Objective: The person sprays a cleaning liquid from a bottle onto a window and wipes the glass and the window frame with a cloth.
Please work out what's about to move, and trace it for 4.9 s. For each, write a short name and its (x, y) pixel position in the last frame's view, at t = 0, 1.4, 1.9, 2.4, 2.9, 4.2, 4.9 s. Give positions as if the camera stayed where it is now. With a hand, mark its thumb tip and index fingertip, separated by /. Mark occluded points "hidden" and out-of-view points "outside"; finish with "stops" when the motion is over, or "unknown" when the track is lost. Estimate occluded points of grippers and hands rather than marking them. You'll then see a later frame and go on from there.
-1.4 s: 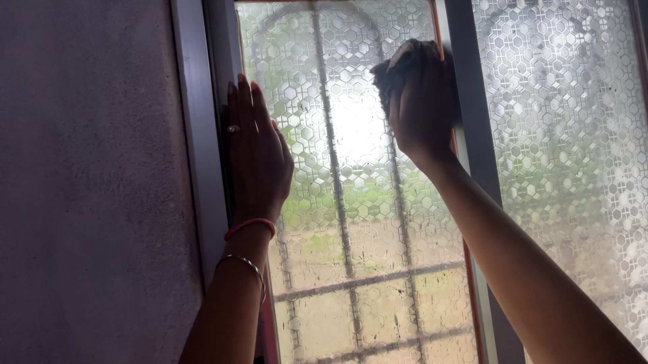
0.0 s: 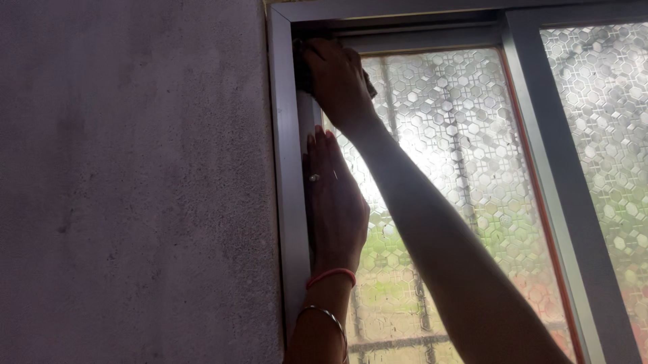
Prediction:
dark grey cleaning cloth: (326, 63) (329, 76) (350, 136) (337, 90) (386, 73) (365, 130) (487, 103)
left hand: (337, 176)/(324, 133) (366, 167)/(318, 130) (366, 170)/(322, 129) (380, 168)/(331, 130) (381, 170)/(331, 130) (379, 173)/(332, 129) (369, 170)/(332, 132)
right hand: (310, 70)/(305, 49) (324, 89)/(305, 77) (325, 163)/(315, 142) (327, 107)/(314, 81) (370, 75)/(364, 78) (339, 153)/(329, 122) (473, 108)/(480, 74)

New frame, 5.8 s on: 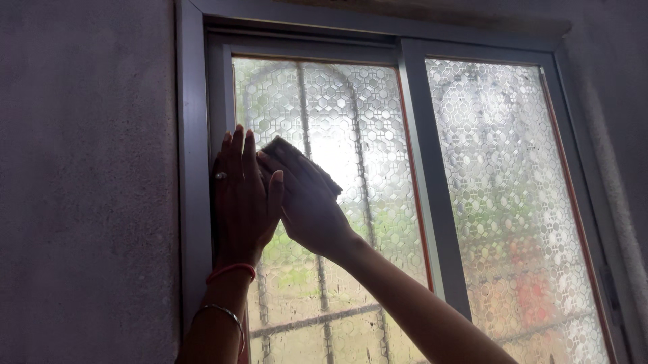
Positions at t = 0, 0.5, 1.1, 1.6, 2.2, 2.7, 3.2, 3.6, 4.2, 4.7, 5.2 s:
dark grey cleaning cloth: (299, 172) (352, 139) (363, 152) (290, 179) (373, 143) (273, 60) (332, 47) (379, 36) (322, 31) (251, 59) (340, 67)
left hand: (280, 170)/(246, 131) (276, 172)/(246, 134) (291, 176)/(255, 139) (281, 176)/(241, 136) (274, 175)/(245, 140) (273, 176)/(245, 139) (272, 176)/(242, 138) (277, 158)/(238, 117) (274, 112)/(238, 72) (262, 114)/(232, 72) (265, 120)/(236, 82)
right hand: (271, 181)/(263, 155) (318, 141)/(326, 136) (343, 147)/(346, 124) (265, 191)/(259, 163) (357, 139)/(366, 119) (257, 65)/(260, 48) unknown

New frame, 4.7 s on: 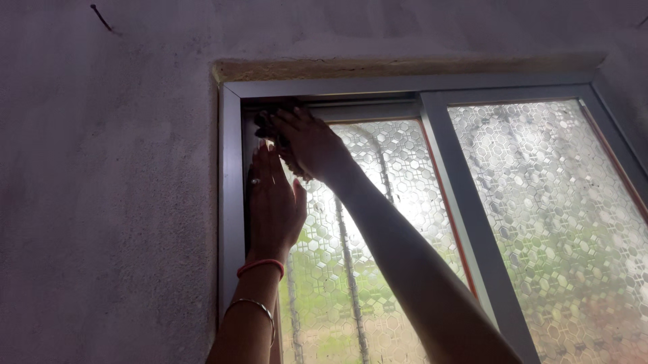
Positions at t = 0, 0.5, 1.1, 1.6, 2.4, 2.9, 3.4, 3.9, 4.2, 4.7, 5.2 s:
dark grey cleaning cloth: (283, 131) (366, 128) (232, 146) (248, 109) (386, 105) (351, 111) (425, 131) (439, 169) (434, 168) (321, 146) (382, 146)
left hand: (295, 180)/(267, 146) (297, 185)/(271, 154) (299, 204)/(287, 202) (301, 195)/(274, 175) (303, 195)/(267, 166) (304, 194)/(268, 165) (298, 193)/(266, 165) (298, 199)/(266, 170) stops
right hand: (282, 145)/(274, 117) (370, 137)/(360, 118) (236, 160)/(235, 123) (246, 115)/(244, 90) (362, 89)/(367, 75) (331, 119)/(313, 86) (422, 104)/(417, 84) (435, 152)/(434, 130) (426, 150)/(416, 121) (299, 140)/(266, 128) (344, 132)/(336, 120)

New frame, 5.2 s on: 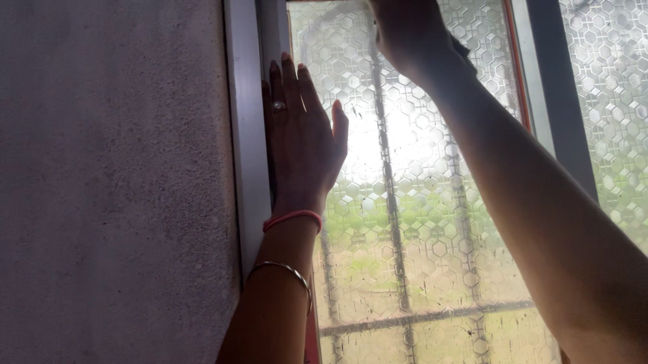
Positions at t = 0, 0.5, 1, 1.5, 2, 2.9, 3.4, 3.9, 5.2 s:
dark grey cleaning cloth: (440, 35) (463, 45) (490, 58) (485, 47) (412, 62) (331, 132) (310, 89) (311, 78) (340, 101)
left hand: (335, 102)/(296, 65) (329, 104)/(294, 68) (325, 121)/(292, 81) (329, 135)/(296, 94) (333, 130)/(297, 91) (343, 143)/(297, 96) (354, 148)/(304, 96) (359, 147)/(301, 93) (359, 150)/(311, 103)
right hand: (390, 16)/outside (467, 30)/(472, 3) (478, 86)/(487, 39) (472, 82)/(480, 35) (347, 44)/(334, 12) (310, 114)/(300, 89) (282, 97)/(269, 55) (275, 68)/(266, 30) unknown

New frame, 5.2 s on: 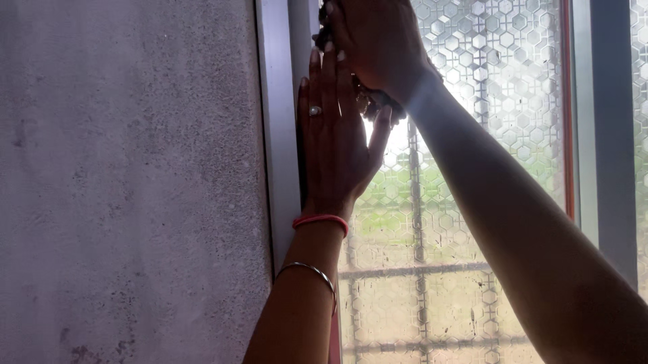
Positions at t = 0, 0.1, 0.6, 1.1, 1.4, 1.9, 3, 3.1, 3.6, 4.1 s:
dark grey cleaning cloth: (368, 54) (371, 56) (506, 54) (512, 85) (489, 68) (390, 122) (528, 168) (528, 179) (491, 153) (352, 122)
left hand: (387, 105)/(342, 54) (385, 105)/(341, 55) (375, 106)/(332, 61) (366, 121)/(327, 75) (372, 133)/(333, 86) (370, 134)/(335, 90) (378, 155)/(345, 107) (384, 158)/(350, 108) (301, 144)/(311, 89) (297, 145)/(301, 84)

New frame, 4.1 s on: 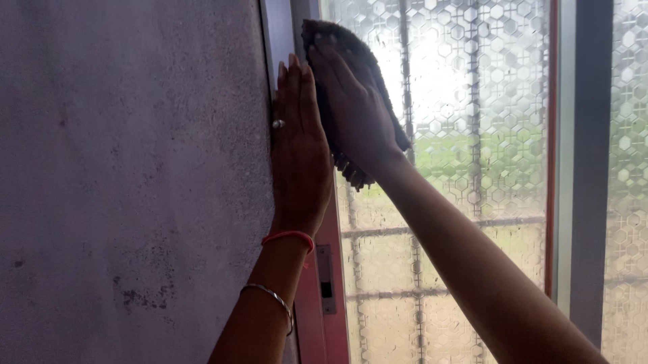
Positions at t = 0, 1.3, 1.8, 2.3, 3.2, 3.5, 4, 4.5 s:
dark grey cleaning cloth: (352, 99) (382, 138) (517, 141) (497, 141) (383, 248) (401, 245) (499, 149) (504, 172)
left hand: (303, 122)/(305, 66) (365, 136)/(329, 80) (339, 131)/(318, 78) (342, 135)/(319, 83) (336, 145)/(319, 96) (377, 166)/(358, 112) (377, 176)/(359, 120) (367, 167)/(357, 122)
right hand: (324, 88)/(318, 55) (354, 120)/(358, 78) (499, 110)/(509, 73) (482, 115)/(492, 76) (350, 230)/(345, 203) (363, 224)/(355, 211) (472, 131)/(471, 97) (495, 149)/(509, 113)

